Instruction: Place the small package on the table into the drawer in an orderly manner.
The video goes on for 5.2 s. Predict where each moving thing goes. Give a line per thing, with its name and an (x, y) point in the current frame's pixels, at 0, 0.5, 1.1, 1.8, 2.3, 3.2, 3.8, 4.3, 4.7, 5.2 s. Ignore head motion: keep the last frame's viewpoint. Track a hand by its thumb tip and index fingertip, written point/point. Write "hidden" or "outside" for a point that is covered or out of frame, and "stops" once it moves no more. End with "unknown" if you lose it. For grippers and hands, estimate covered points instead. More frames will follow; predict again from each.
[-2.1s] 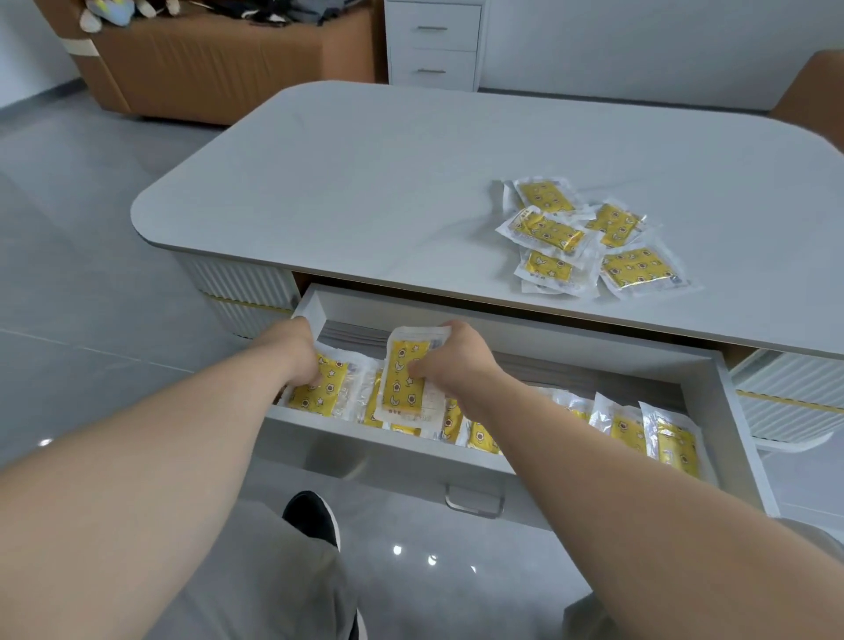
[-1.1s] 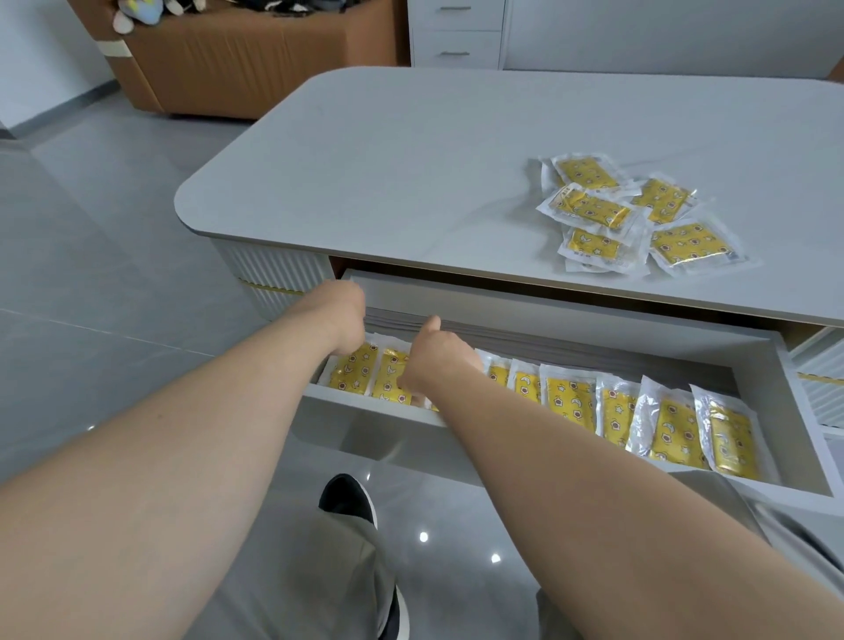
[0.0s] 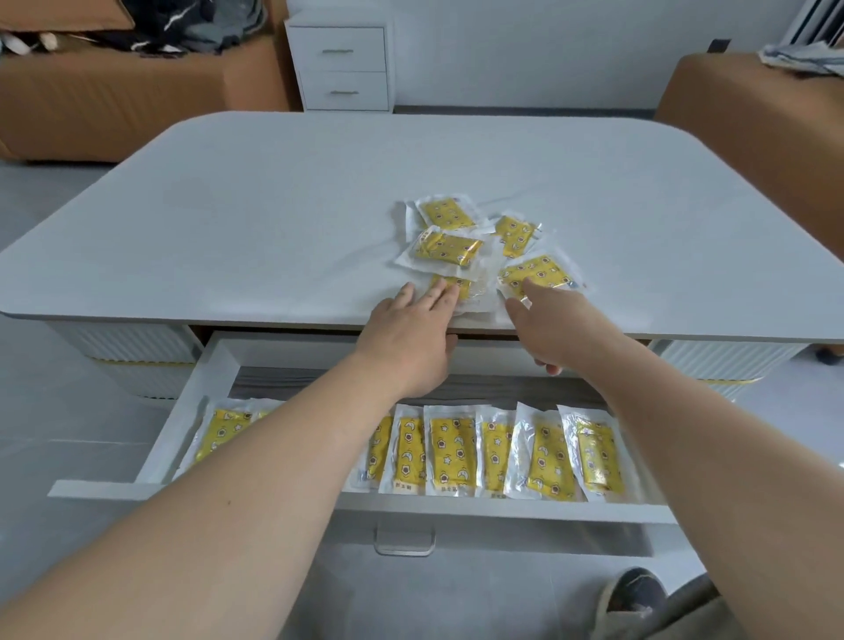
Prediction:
yellow packet in clear wrapper: (447, 248) (427, 266) (426, 270) (452, 290) (393, 263) (299, 425) (299, 442) (286, 445) (286, 445) hidden
yellow packet in clear wrapper: (535, 274) (531, 299) (525, 304) (550, 282) (515, 260) (368, 388) (344, 425) (329, 449) (329, 459) (329, 459)
yellow packet in clear wrapper: (452, 286) (452, 286) (452, 286) (452, 286) (452, 286) (452, 286) (452, 286) (452, 286) (452, 286) (432, 286)
left hand: (452, 332)/(454, 278) (446, 309)/(421, 308) (449, 316)/(426, 296) (430, 257)/(430, 271) (374, 224)/(378, 260) (303, 408)/(273, 407) (306, 434)/(265, 414) (264, 399)/(262, 388) (341, 314)/(330, 322) (450, 303)/(439, 301)
right hand: (520, 300)/(519, 290) (534, 307)/(563, 315) (551, 310)/(538, 298) (547, 327)/(550, 307) (510, 271)/(523, 272) (377, 386)/(379, 369) (352, 428)/(367, 419) (338, 450)/(364, 452) (366, 387)/(393, 415) (500, 277)/(495, 272)

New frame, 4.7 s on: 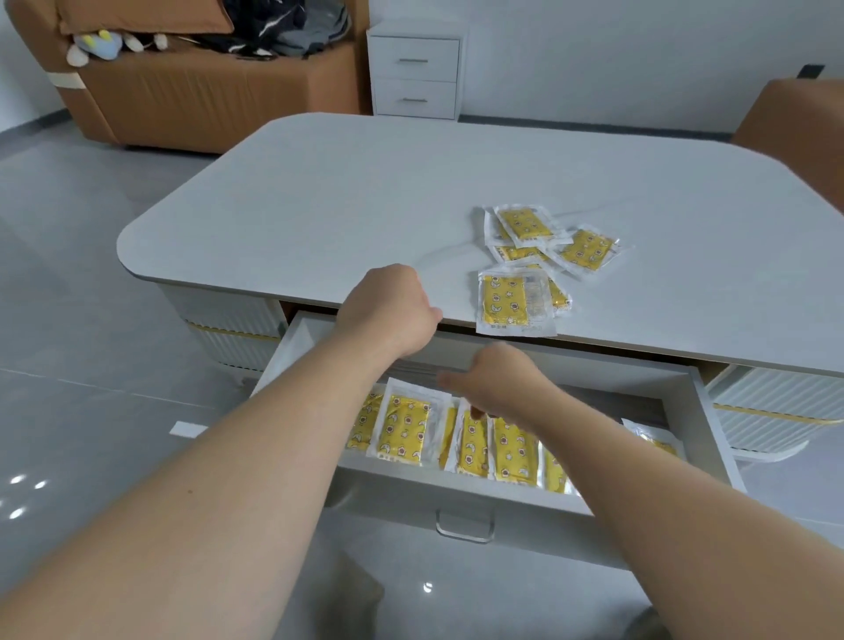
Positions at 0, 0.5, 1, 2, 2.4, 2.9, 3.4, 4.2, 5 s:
yellow packet in clear wrapper: (506, 300) (511, 290) (481, 304) (451, 397) (442, 432) (435, 434) stops
yellow packet in clear wrapper: (555, 293) (555, 293) (549, 299) (552, 333) (534, 391) (499, 437) (480, 448) (488, 447) (488, 447)
left hand: (432, 305)/(419, 311) (533, 306)/(518, 303) (477, 303)/(452, 282) (441, 392)/(452, 385) (450, 438)/(436, 410) (421, 421)/(422, 406) (424, 406)/(426, 397) (533, 290)/(523, 255) (535, 267)/(510, 242)
right hand: (445, 376)/(470, 404) (585, 286)/(577, 281) (541, 314)/(569, 305) (568, 331)/(562, 311) (544, 392)/(544, 374) (502, 432)/(509, 425) (478, 448)/(495, 438) (574, 274)/(589, 255) (544, 261)/(548, 240)

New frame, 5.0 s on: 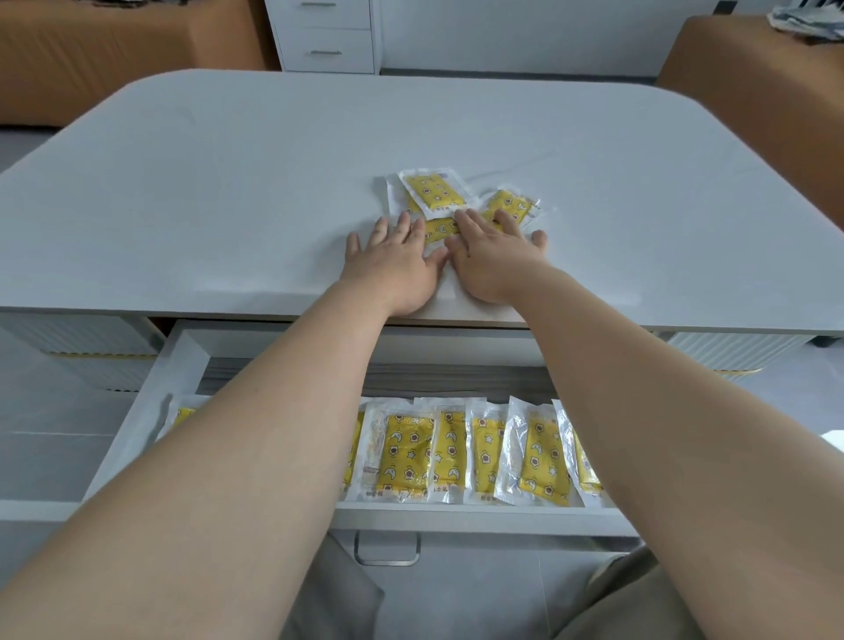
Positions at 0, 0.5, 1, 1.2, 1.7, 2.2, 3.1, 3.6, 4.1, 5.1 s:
yellow packet in clear wrapper: (440, 230) (449, 294) (467, 307) (469, 301) (483, 278) (441, 429) (463, 453) (455, 453) stops
yellow packet in clear wrapper: (508, 207) (533, 267) (537, 280) (539, 285) (582, 280) (535, 307) (585, 340) (534, 421) (510, 448) (511, 455)
yellow packet in clear wrapper: (435, 191) (450, 247) (454, 260) (455, 262) (455, 262) (455, 262) (455, 262) (455, 262) (455, 262) (490, 284)
yellow packet in clear wrapper: (406, 202) (412, 249) (413, 263) (417, 266) (417, 266) (417, 266) (417, 266) (417, 266) (417, 266) (421, 275)
left hand: (442, 243)/(416, 216) (441, 308)/(426, 275) (430, 327)/(432, 326) (433, 305)/(428, 317) (416, 248)/(423, 253) (440, 398)/(451, 367) (476, 447)/(468, 401) (451, 364)/(446, 351) (419, 300)/(415, 292) (426, 285)/(390, 305)
right hand: (454, 236)/(459, 210) (471, 315)/(472, 277) (548, 336)/(520, 325) (557, 313)/(549, 326) (631, 222)/(610, 236) (569, 260)/(582, 278) (598, 348)/(617, 301) (545, 436)/(541, 419) (526, 456)/(552, 406) (488, 297)/(517, 273)

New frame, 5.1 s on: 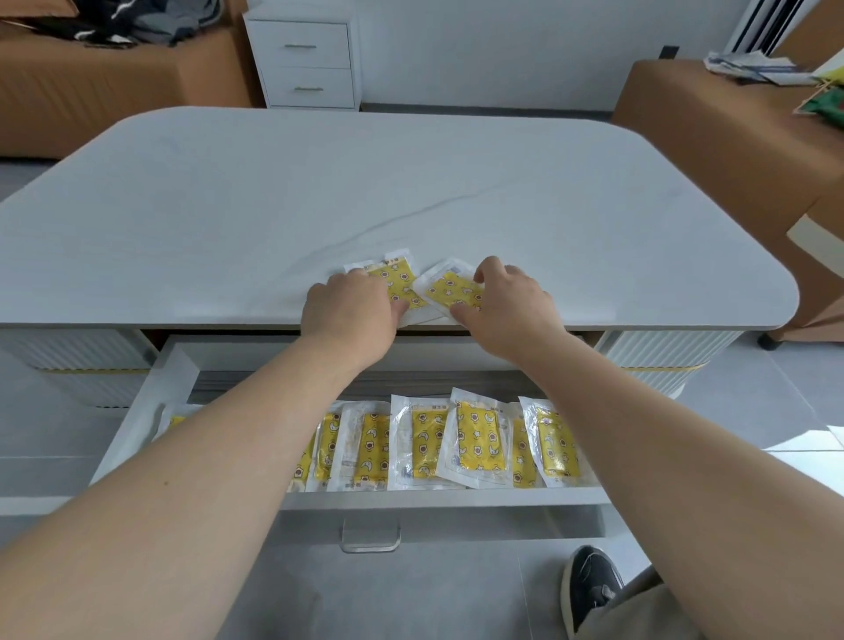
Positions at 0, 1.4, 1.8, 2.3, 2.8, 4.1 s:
white drawer with metal handle: (377, 441) (377, 441) (377, 441) (377, 441) (377, 441) (380, 358)
yellow packet in clear wrapper: (455, 290) (515, 446) (534, 460) (534, 460) (534, 460) hidden
yellow packet in clear wrapper: (396, 285) (467, 355) (522, 393) (566, 449) (579, 468) hidden
left hand: (401, 294)/(369, 312) (452, 340)/(469, 313) (490, 385)/(494, 348) (477, 405)/(471, 372) (400, 504)/(411, 340) (348, 332)/(354, 253)
right hand: (455, 303)/(480, 282) (515, 464)/(550, 442) (513, 374)/(508, 338) (548, 431)/(553, 410) (492, 435)/(503, 389) (484, 339)/(492, 247)

